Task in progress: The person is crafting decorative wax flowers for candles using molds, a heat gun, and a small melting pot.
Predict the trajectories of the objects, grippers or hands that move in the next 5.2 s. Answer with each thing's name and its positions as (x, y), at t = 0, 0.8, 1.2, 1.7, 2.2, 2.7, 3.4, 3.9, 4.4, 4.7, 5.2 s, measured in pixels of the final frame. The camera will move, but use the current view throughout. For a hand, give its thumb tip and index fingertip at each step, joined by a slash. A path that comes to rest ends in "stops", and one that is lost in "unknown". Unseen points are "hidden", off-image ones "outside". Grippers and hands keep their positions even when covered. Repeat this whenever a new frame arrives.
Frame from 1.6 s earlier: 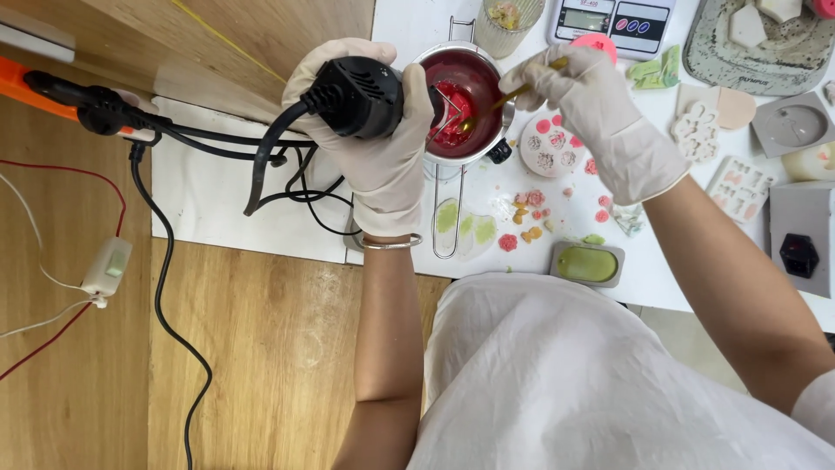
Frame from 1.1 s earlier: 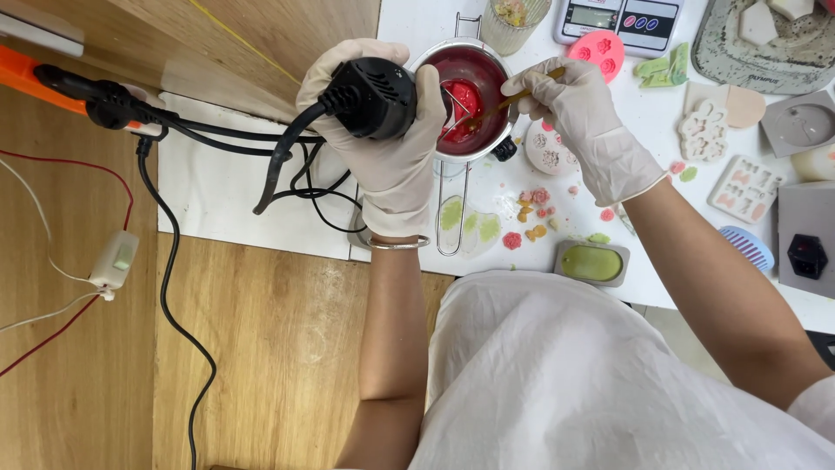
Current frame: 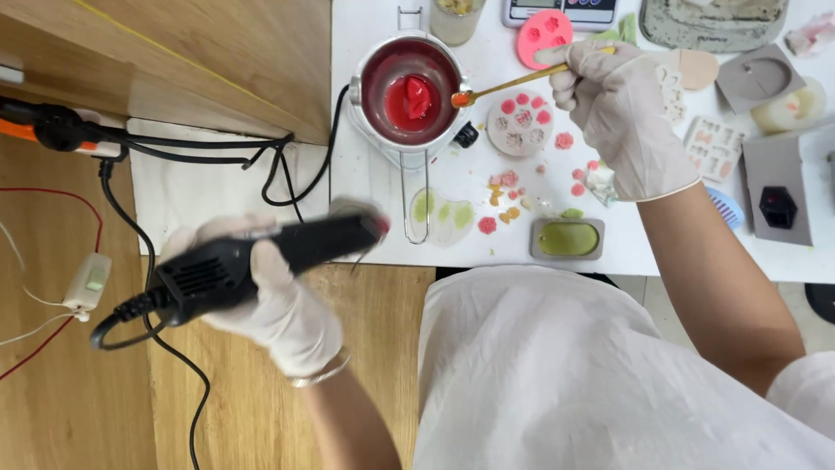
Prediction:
black heat gun: (267, 258) (360, 291) (395, 294) stops
long gold spoon: (528, 77) outside outside outside outside outside outside outside outside outside outside
pink wax rose: (487, 225) (487, 225) (487, 225) (473, 216) (472, 220) (615, 208) outside outside outside outside hidden
left hand: (267, 234)/(193, 226) (388, 267)/(351, 250) (470, 234)/(449, 213) (462, 227)/(447, 206) (463, 223)/(442, 215) (576, 208)/(564, 198) outside outside outside outside outside
right hand: (578, 48)/(566, 61) outside outside outside outside outside outside outside outside outside outside

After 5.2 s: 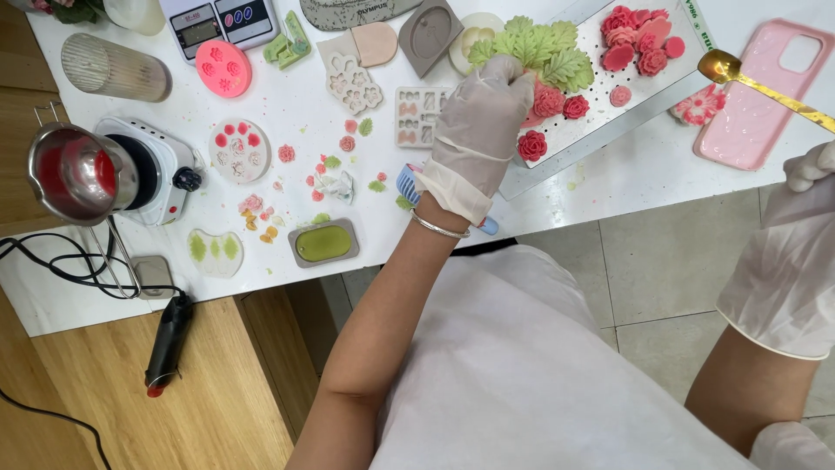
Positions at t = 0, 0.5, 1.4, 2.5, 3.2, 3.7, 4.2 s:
long gold spoon: (780, 98) (782, 94) (787, 92) (787, 83) (806, 83) (801, 71) (808, 70)
pink wax rose: hidden hidden (528, 79) (508, 79) stops
left hand: (532, 85)/(519, 81) (522, 84)/(516, 75) (532, 92)/(516, 46) (522, 88)/(504, 10) (500, 89)/(465, 26) (489, 124)/(481, 90) (483, 141)/(457, 92)
right hand: (821, 155)/(826, 183) (831, 154)/(821, 181) outside/(833, 182) outside/(830, 179) outside outside outside

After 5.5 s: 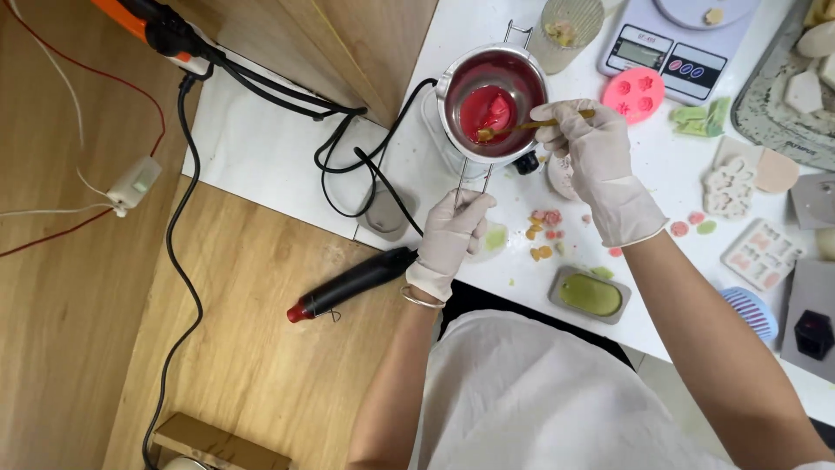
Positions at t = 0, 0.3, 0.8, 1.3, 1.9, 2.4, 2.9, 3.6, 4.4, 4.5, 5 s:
long gold spoon: (535, 124) (537, 124) (647, 151) outside outside outside outside outside outside stops
steel melting pot: (494, 104) (493, 103) (506, 105) (553, 94) stops
left hand: (489, 202)/(490, 205) (486, 204)/(486, 206) (485, 203)/(478, 190) outside outside outside outside outside outside outside outside
right hand: (563, 106)/(544, 114) (570, 105)/(550, 113) (711, 146)/(686, 146) outside outside outside outside outside outside outside outside

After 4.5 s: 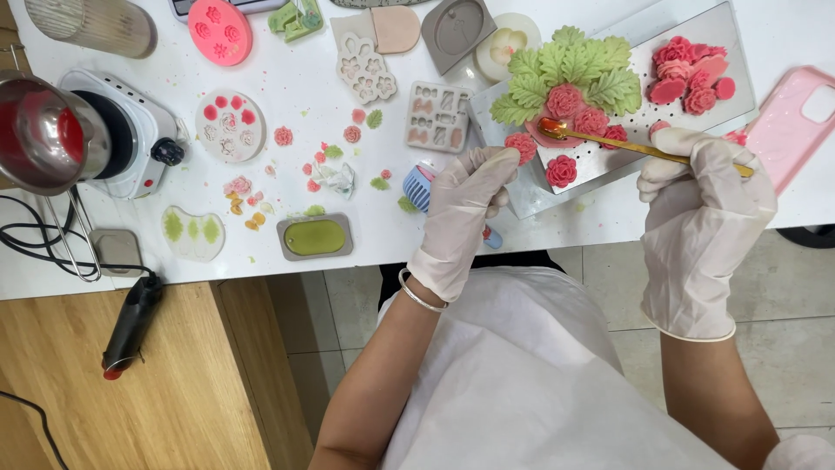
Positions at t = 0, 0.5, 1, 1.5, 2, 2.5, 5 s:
long gold spoon: (646, 150) (641, 146) (702, 159) (722, 158) (730, 161) (742, 164) (801, 173)
pink wax rose: (521, 148) (525, 148) (538, 128) (534, 124) (537, 122) (538, 117) (553, 124)
left hand: (509, 158)/(513, 162) (514, 157)/(518, 161) (529, 142)/(529, 143) (532, 135)/(528, 136) (537, 134)/(531, 135) (545, 127)/(523, 131) (607, 144)/(577, 17)
right hand: (711, 143)/(670, 148) (706, 138)/(664, 143) (784, 183)/(731, 189) (820, 196)/(765, 196) outside/(777, 203) outside/(789, 209) outside

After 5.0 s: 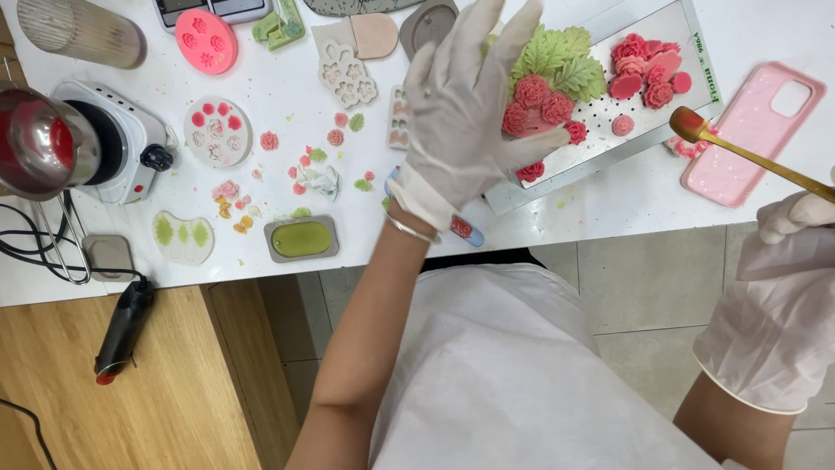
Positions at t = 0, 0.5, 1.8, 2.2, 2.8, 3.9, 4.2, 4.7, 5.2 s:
long gold spoon: (770, 166) (786, 160) hidden hidden hidden (109, 139) (114, 141) (122, 149) (146, 132)
pink wax rose: (532, 91) (532, 91) (532, 91) (530, 92) hidden (175, 319) (164, 319) (176, 304) (236, 262)
left hand: (564, 136)/(524, 13) (565, 17)/(546, 27) (561, 147)/(565, 120) (555, 150)/(546, 107) (551, 138)/(531, 115) (163, 326)/(162, 312) (158, 326)/(157, 313) (171, 314)/(167, 301) (233, 268)/(226, 254)

